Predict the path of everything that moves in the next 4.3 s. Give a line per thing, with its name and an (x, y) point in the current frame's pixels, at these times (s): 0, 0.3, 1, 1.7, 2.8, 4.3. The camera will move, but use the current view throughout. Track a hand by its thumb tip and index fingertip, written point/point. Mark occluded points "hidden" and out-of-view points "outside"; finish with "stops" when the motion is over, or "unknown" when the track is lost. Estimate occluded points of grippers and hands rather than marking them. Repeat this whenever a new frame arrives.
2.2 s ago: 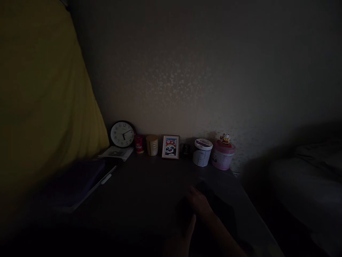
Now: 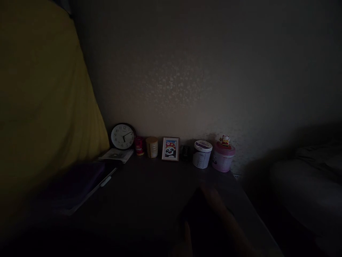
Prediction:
right hand: (203, 192)/(197, 187) (223, 196)/(219, 193) (232, 226)/(228, 223) (218, 205)/(215, 203) (191, 200)/(187, 197) (197, 191)/(194, 191)

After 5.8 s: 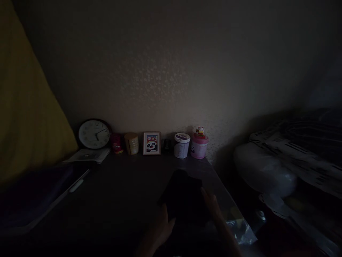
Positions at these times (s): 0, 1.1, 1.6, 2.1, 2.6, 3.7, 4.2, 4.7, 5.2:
left hand: (173, 218)/(164, 204) (174, 221)/(168, 208) (177, 219)/(179, 199) (172, 218)/(173, 200) (168, 217)/(173, 201) (174, 226)/(174, 200) (173, 226)/(173, 200) (171, 225)/(173, 199) (170, 220)/(173, 201)
right hand: (202, 188)/(198, 193) (176, 178)/(175, 176) (173, 183)/(168, 183) (175, 188)/(170, 188) (184, 175)/(180, 171) (203, 191)/(203, 188) (202, 189)/(201, 187) (198, 185)/(195, 187) (184, 173)/(183, 175)

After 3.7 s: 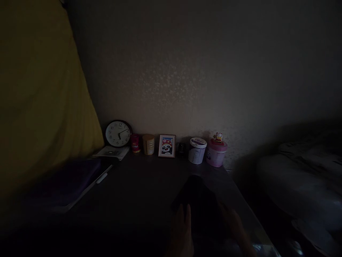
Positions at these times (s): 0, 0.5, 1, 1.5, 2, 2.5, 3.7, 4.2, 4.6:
left hand: (187, 236)/(188, 208) (187, 235)/(188, 208) (185, 234)/(187, 206) (183, 228)/(187, 209) (181, 233)/(183, 215) (186, 223)/(192, 208) (178, 227)/(191, 209) (180, 231)/(187, 205) (181, 231)/(183, 204)
right hand: (221, 203)/(220, 200) (219, 201)/(218, 198) (215, 195)/(211, 197) (200, 181)/(198, 183) (191, 183)/(189, 184) (189, 191)/(186, 187) (194, 184)/(191, 182) (217, 196)/(214, 196) (211, 201)/(209, 199)

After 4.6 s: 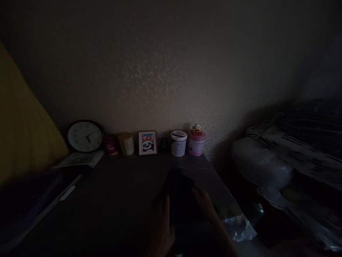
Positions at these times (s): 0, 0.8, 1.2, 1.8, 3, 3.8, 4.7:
black folding umbrella: (177, 196) (173, 196) (173, 196) (173, 194) (175, 196) (173, 196) (171, 196)
left hand: (166, 225)/(167, 198) (166, 222)/(164, 201) (163, 224)/(162, 208) (165, 216)/(168, 197) (164, 225)/(170, 200) (164, 223)/(167, 198) (161, 221)/(160, 203)
right hand: (194, 189)/(192, 187) (171, 181)/(172, 175) (167, 183)/(167, 180) (167, 191)/(161, 192) (194, 184)/(191, 187) (182, 179)/(181, 178) (167, 181)/(167, 177)

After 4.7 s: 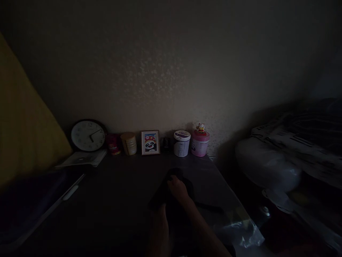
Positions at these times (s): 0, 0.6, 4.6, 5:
black folding umbrella: (174, 198) (175, 197) (181, 199) (181, 198)
left hand: (165, 223)/(164, 204) (164, 223)/(166, 201) (173, 220)/(168, 212) unknown
right hand: (170, 182)/(171, 178) (172, 193)/(167, 192) (171, 182)/(171, 183) (172, 183)/(169, 185)

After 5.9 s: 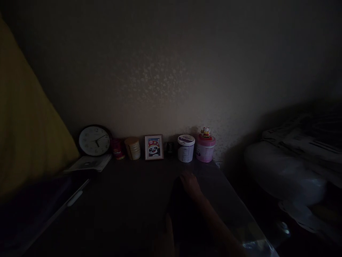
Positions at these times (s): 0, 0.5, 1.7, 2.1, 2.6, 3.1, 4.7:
left hand: (177, 236)/(171, 224) (177, 238)/(170, 222) (177, 233)/(170, 221) (175, 233)/(170, 221) (175, 239)/(169, 214) (171, 238)/(167, 212) (173, 239)/(166, 214)
right hand: (181, 179)/(178, 179) (196, 180)/(193, 178) (181, 195)/(182, 186) (172, 198)/(173, 191) (169, 202)/(167, 202) (173, 212)/(166, 212) (188, 199)/(187, 191)

